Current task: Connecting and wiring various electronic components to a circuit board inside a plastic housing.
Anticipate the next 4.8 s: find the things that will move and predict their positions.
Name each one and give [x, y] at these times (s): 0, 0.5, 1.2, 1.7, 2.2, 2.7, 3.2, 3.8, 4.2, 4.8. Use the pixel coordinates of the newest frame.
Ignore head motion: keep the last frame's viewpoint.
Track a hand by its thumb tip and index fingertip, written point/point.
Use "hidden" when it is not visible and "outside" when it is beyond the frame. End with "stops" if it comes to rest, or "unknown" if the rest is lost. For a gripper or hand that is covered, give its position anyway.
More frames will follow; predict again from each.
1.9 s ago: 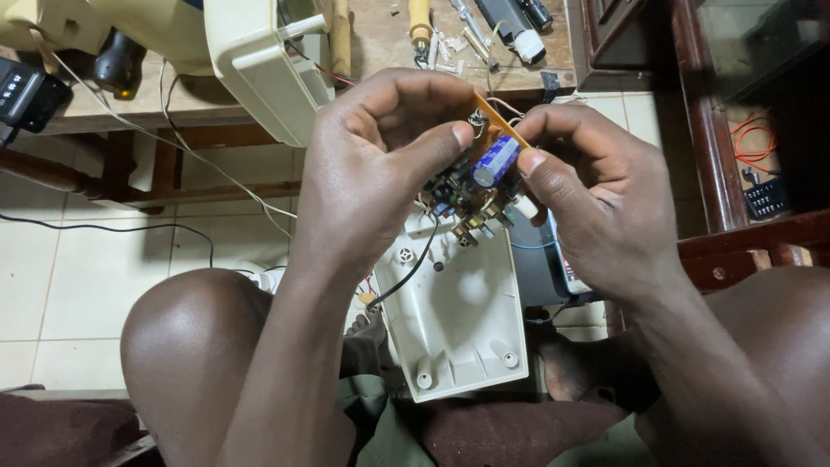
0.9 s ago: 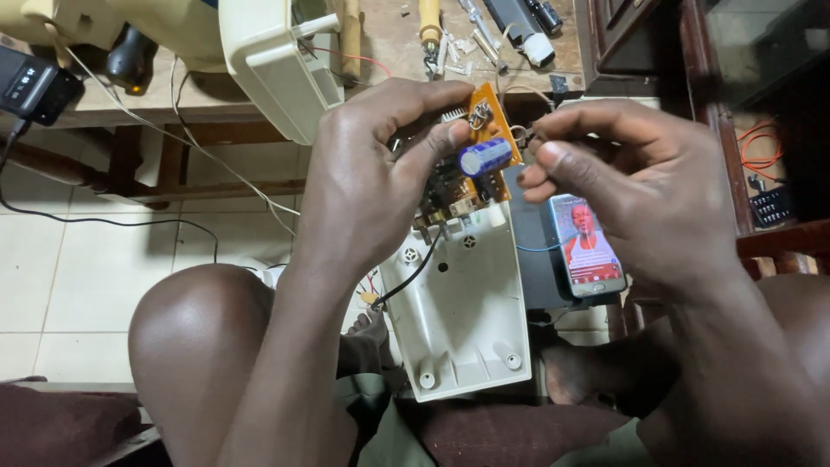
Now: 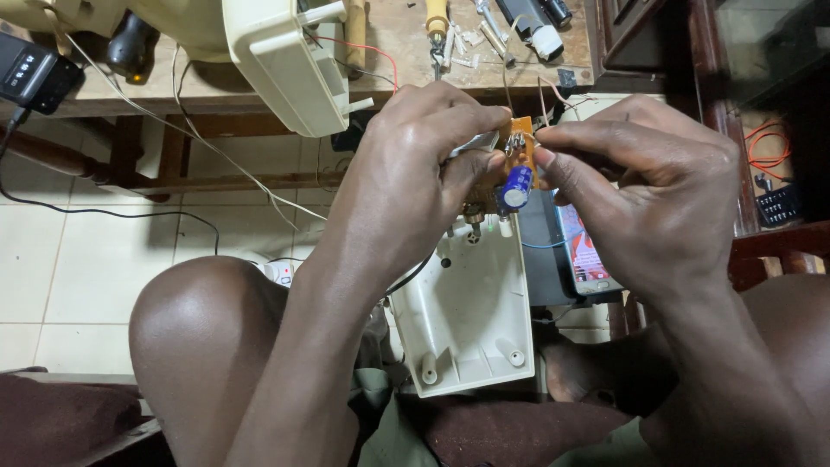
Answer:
orange circuit board with blue capacitor: [501, 175] [503, 177] [505, 176] [506, 175] [505, 173] [506, 173] [508, 164] [505, 161] [505, 160] [499, 156]
left hand: [497, 153]/[510, 117] [502, 157]/[509, 127] [507, 163]/[507, 132] [503, 163]/[506, 127] [503, 158]/[503, 124] [502, 157]/[504, 122] [511, 169]/[504, 124] [509, 177]/[504, 129] [508, 181]/[501, 133] [507, 183]/[497, 137]
right hand: [540, 146]/[545, 130] [540, 145]/[541, 138] [542, 144]/[543, 137] [542, 143]/[543, 136] [530, 150]/[536, 144] [534, 147]/[535, 147] [529, 144]/[534, 140] [536, 147]/[526, 144] [532, 150]/[524, 146] [530, 158]/[516, 158]

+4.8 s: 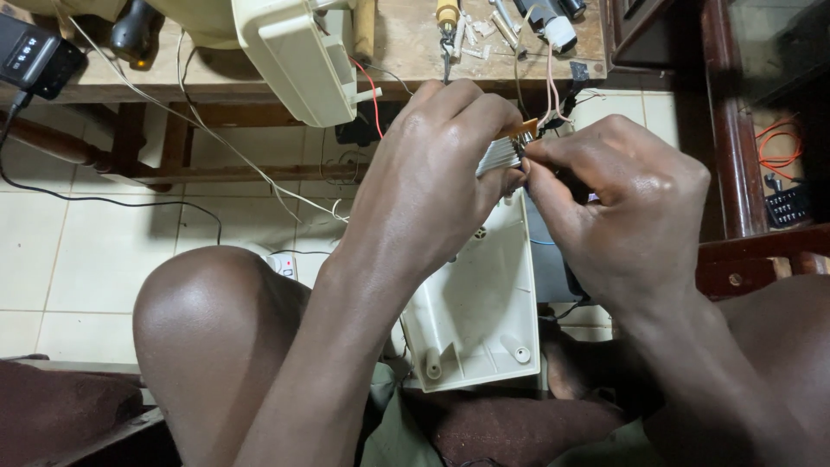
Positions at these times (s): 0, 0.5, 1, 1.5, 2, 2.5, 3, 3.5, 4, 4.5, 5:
orange circuit board with blue capacitor: [511, 149] [511, 150] [508, 166] [508, 164] [503, 162] [493, 162] [496, 163] [490, 163] [482, 173] [474, 169] [453, 152]
left hand: [519, 177]/[510, 130] [515, 173]/[510, 127] [503, 127]/[505, 109] [506, 123]/[506, 108] [499, 139]/[502, 105] [487, 160]/[498, 110] [495, 163]/[499, 116] [484, 146]/[496, 107] [459, 149]/[491, 110] [463, 140]/[489, 110] [443, 116]/[471, 80]
right hand: [543, 152]/[529, 151] [540, 152]/[533, 148] [558, 130]/[563, 129] [551, 136]/[553, 132] [546, 140]/[550, 131] [539, 146]/[543, 133] [540, 145]/[541, 134] [534, 152]/[537, 139] [523, 163]/[523, 151] [522, 163]/[525, 148] [503, 181]/[504, 164]

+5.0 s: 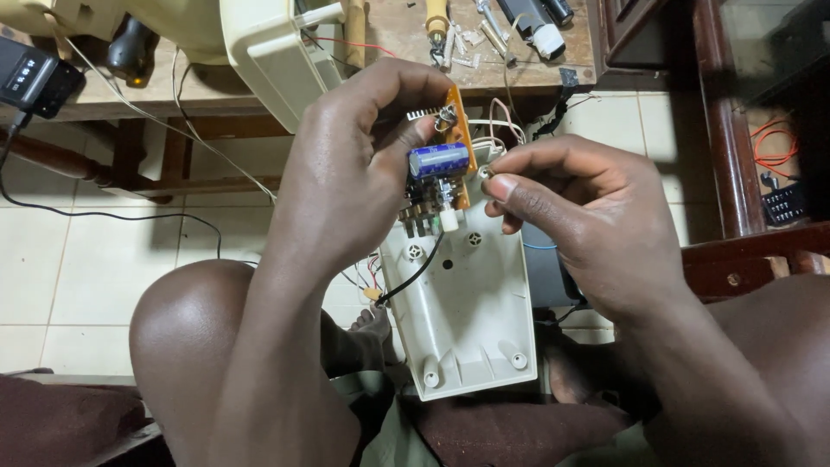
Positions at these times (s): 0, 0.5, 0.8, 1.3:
orange circuit board with blue capacitor: [438, 162] [438, 157] [422, 150] [421, 151]
left hand: [427, 127]/[453, 91] [427, 118]/[454, 85] [419, 103]/[440, 72] [425, 104]/[447, 74]
right hand: [490, 188]/[490, 171] [491, 184]/[491, 169] [481, 185]/[481, 168] [472, 176]/[470, 153]

